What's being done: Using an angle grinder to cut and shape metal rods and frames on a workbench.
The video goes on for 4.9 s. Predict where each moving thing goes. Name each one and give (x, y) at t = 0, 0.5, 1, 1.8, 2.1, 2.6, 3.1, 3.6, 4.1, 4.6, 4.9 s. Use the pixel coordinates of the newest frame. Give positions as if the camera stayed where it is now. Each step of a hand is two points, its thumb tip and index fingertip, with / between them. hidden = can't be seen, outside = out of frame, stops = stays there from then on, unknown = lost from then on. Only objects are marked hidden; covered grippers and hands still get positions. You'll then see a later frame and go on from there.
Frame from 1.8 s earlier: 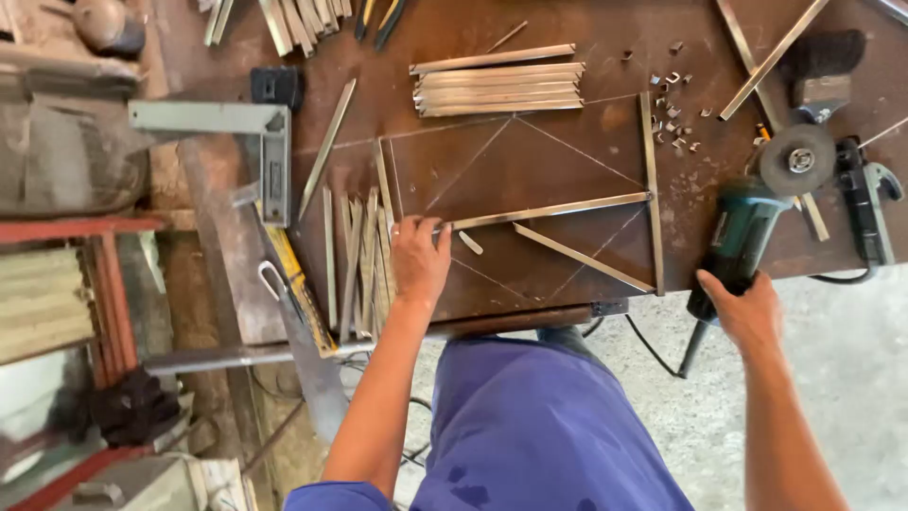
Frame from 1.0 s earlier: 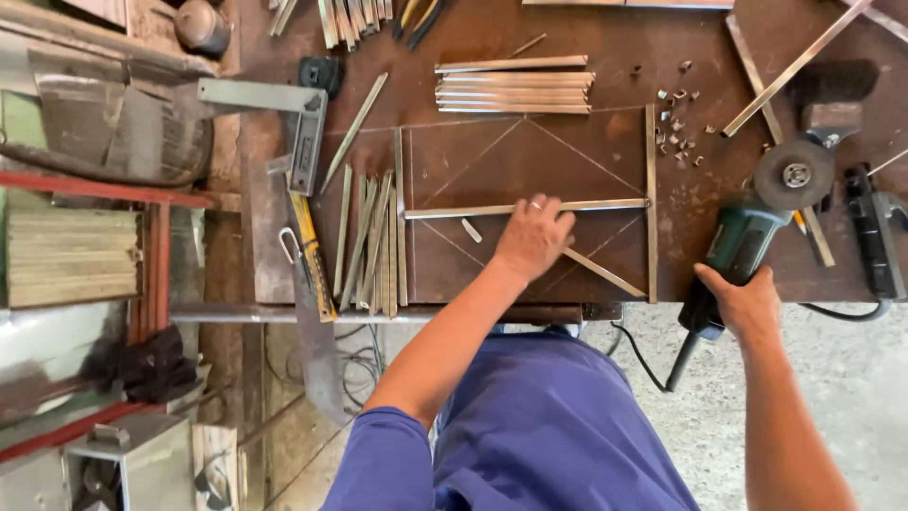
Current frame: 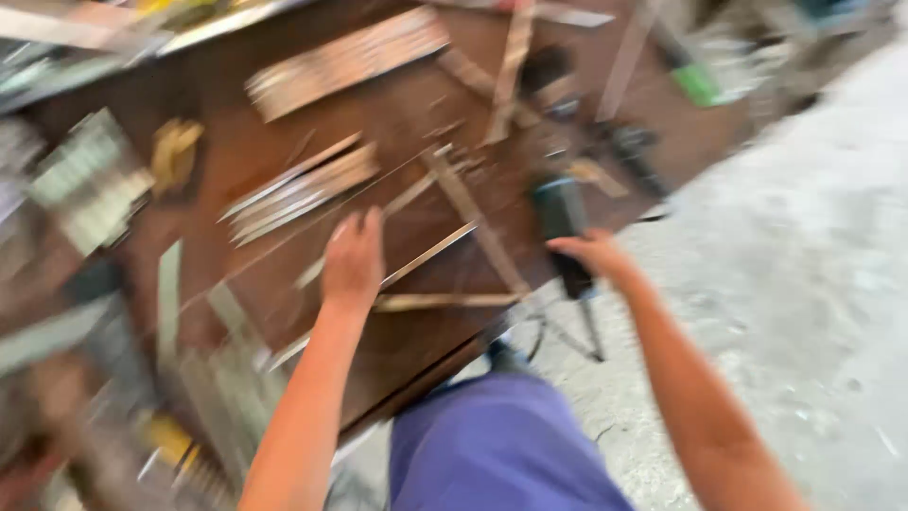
green angle grinder: (559, 210) (518, 208) (533, 215) (564, 248) (555, 256) stops
short metal rod with angled ends: (372, 219) (394, 283) (418, 260) (402, 247) stops
left hand: (370, 234)/(373, 208) (414, 281)/(420, 266) (429, 261)/(441, 247) (448, 242)/(431, 228) stops
right hand: (548, 246)/(569, 249) (522, 241)/(519, 246) (530, 264)/(543, 251) (570, 309)/(591, 264) (559, 314)/(578, 262) (553, 314)/(567, 259) (555, 313)/(571, 259) stops

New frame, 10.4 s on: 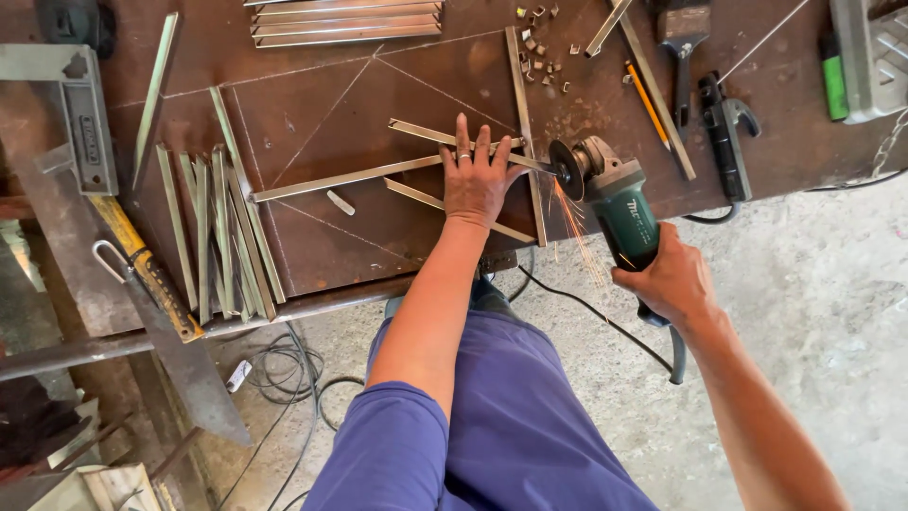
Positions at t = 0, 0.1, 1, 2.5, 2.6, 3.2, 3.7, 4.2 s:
green angle grinder: (621, 213) (624, 214) (626, 224) (618, 208) (623, 206) (648, 204) (640, 190) (634, 182)
short metal rod with angled ends: (471, 146) (470, 144) (472, 145) (467, 140) (467, 138) (492, 139) (539, 209) (552, 211)
left hand: (528, 161)/(507, 137) (529, 162)/(506, 138) (531, 161)/(507, 137) (525, 156)/(504, 133) (526, 155)/(507, 132) (525, 126)/(516, 108) (558, 161)/(562, 190) (568, 157)/(575, 188)
right hand: (607, 271)/(649, 239) (608, 272)/(650, 244) (609, 281)/(653, 247) (606, 268)/(645, 233) (605, 270)/(643, 237) (629, 267)/(670, 242) (640, 263)/(689, 226) (645, 258)/(691, 215)

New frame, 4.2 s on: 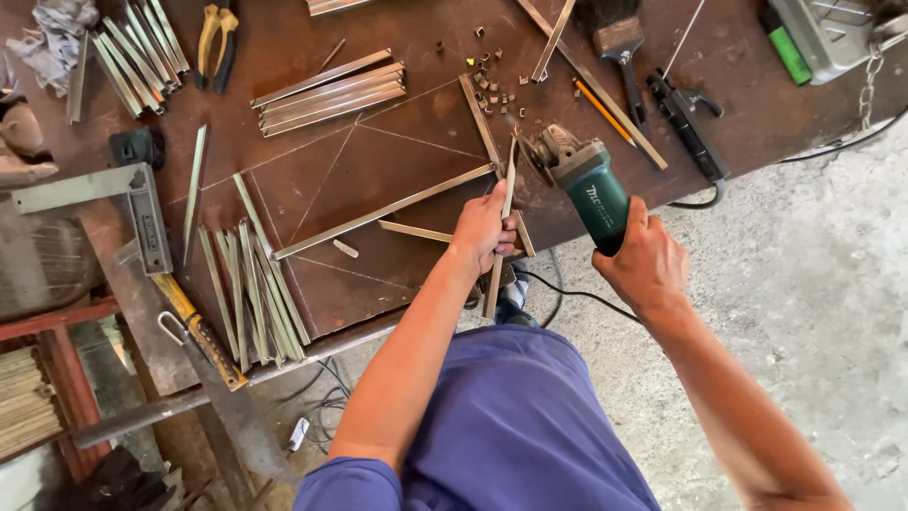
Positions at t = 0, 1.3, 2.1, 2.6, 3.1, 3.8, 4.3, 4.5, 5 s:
green angle grinder: (593, 192) (597, 196) (611, 174) (618, 176) stops
short metal rod with angled ends: (502, 227) (406, 202) (224, 161) (211, 81) (157, 165) (494, 446) (372, 429) (332, 469) (380, 447)
yellow-handled pliers: (217, 35) (217, 35) (217, 35) (193, 4) (303, 166) (566, 467) (580, 442) (589, 439) (629, 456)
left hand: (502, 179)/(519, 204) (421, 196)/(408, 211) (232, 136)/(223, 136) (233, 63)/(208, 62) (218, 175)/(195, 205) (509, 454)/(478, 460) (378, 439)/(386, 405) (340, 474)/(311, 493) (385, 454)/(365, 476)
right hand: (602, 254)/(635, 206) (584, 249)/(595, 237) (596, 227)/(637, 190) (642, 290)/(686, 276) (500, 346)/(517, 304) (546, 465)/(545, 449) (564, 444)/(558, 440) (573, 445)/(568, 447) (616, 462)/(612, 465)

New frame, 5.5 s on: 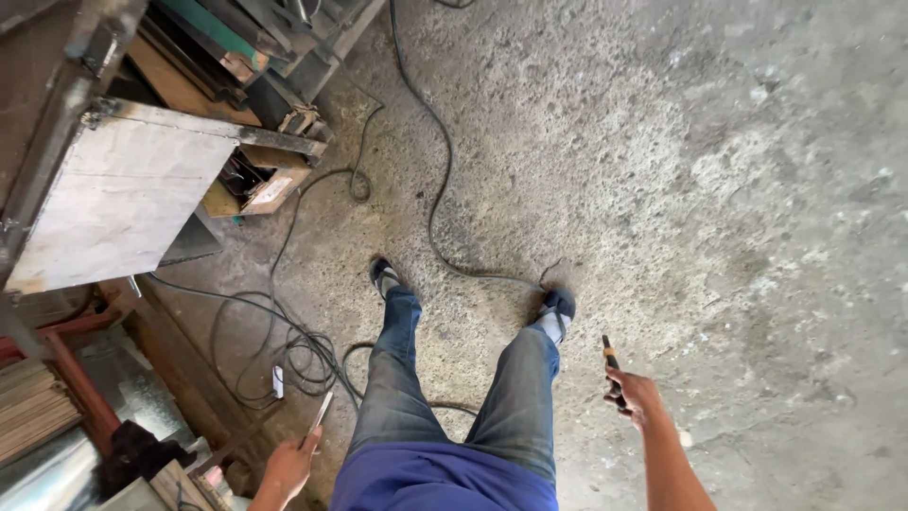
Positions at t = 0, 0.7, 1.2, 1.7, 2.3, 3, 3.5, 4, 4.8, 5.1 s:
green angle grinder: outside outside outside outside outside (327, 149) (262, 127) (226, 119) (182, 134) (179, 145)
short metal rod with angled ends: (315, 423) (284, 476) (286, 446) (270, 396) outside outside outside (38, 271) outside outside
yellow-handled pliers: (611, 363) (549, 317) (537, 319) (218, 435) outside outside outside stops
left hand: (317, 431)/(316, 453) (290, 478)/outside (289, 478)/(281, 500) (271, 433)/(289, 447) outside outside outside (2, 292)/(56, 300) outside (0, 275)/outside
right hand: (609, 368)/(608, 381) (550, 327)/(547, 340) (524, 341)/(525, 339) (309, 502)/(305, 445) (161, 330)/(178, 284) (233, 270)/(272, 202) (78, 183)/(156, 211) (71, 227)/(118, 213) outside/(25, 249) (5, 314)/(39, 249)

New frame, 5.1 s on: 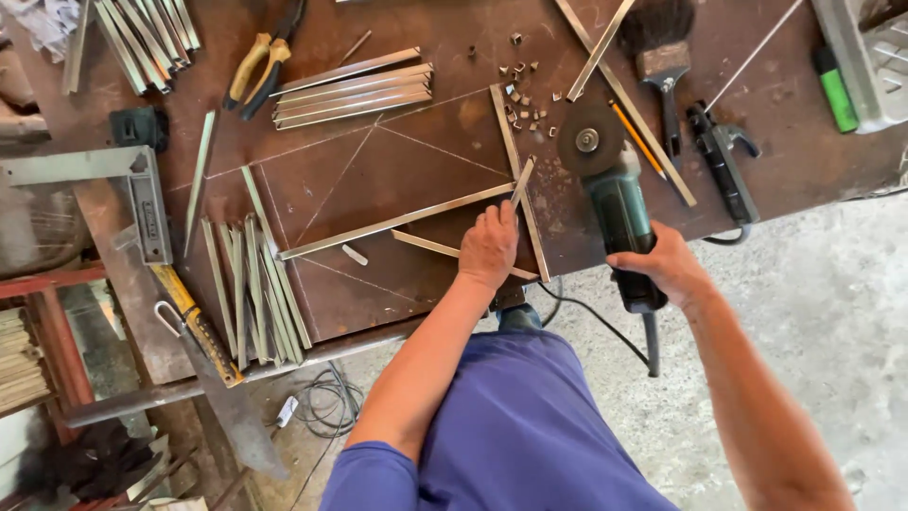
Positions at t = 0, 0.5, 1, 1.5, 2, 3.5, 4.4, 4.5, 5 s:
green angle grinder: (617, 206) (615, 203) (602, 197) (601, 200) (600, 201) (588, 187) (598, 194) stops
left hand: (513, 213)/(504, 202) (523, 209)/(515, 188) stops
right hand: (589, 268)/(616, 249) (604, 271)/(647, 232) (597, 265)/(641, 226) (597, 268)/(638, 231) (599, 268)/(640, 233) (576, 254)/(630, 232) (589, 254)/(642, 235) (592, 258)/(643, 239) (588, 251)/(641, 232)

